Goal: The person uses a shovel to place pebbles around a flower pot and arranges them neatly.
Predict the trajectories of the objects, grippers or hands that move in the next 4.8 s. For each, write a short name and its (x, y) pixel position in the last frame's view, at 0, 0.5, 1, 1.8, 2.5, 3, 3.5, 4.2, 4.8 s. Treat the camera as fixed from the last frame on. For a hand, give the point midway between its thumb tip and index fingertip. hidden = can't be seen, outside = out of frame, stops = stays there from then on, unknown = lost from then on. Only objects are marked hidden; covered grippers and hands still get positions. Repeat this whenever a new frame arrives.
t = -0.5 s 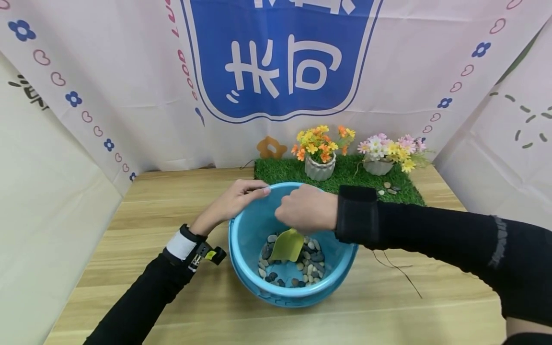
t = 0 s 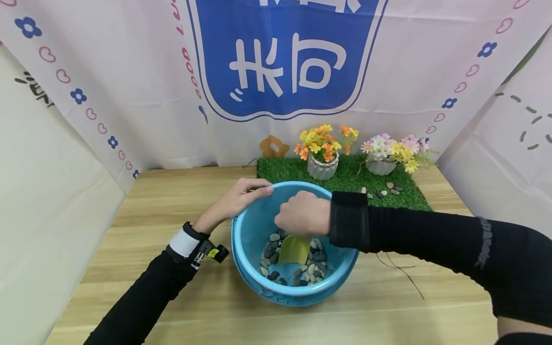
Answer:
yellow shovel with wooden handle: (295, 247) (296, 259) (289, 262) (285, 254) (289, 249) (290, 247) (292, 242) (292, 238) (306, 224)
scoopful of grey and beige pebbles: hidden hidden (277, 278) (271, 270) (273, 266) (271, 264) (270, 257) (269, 252) (279, 232)
right hand: (284, 228) (298, 244) (300, 249) (296, 241) (302, 240) (306, 237) (310, 233) (312, 230) (326, 221)

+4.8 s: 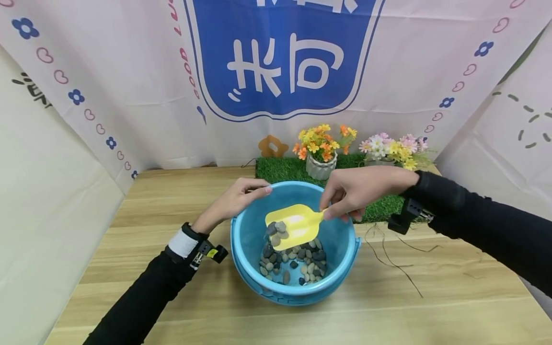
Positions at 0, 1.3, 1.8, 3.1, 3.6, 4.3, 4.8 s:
yellow shovel with wooden handle: (304, 223) (355, 184) (368, 189) (350, 207) (348, 204) (350, 202) (355, 205)
scoopful of grey and beige pebbles: (277, 232) (329, 180) (345, 180) (351, 193) stops
right hand: (324, 220) (368, 192) (375, 200) (350, 219) (347, 213) (350, 210) (358, 216)

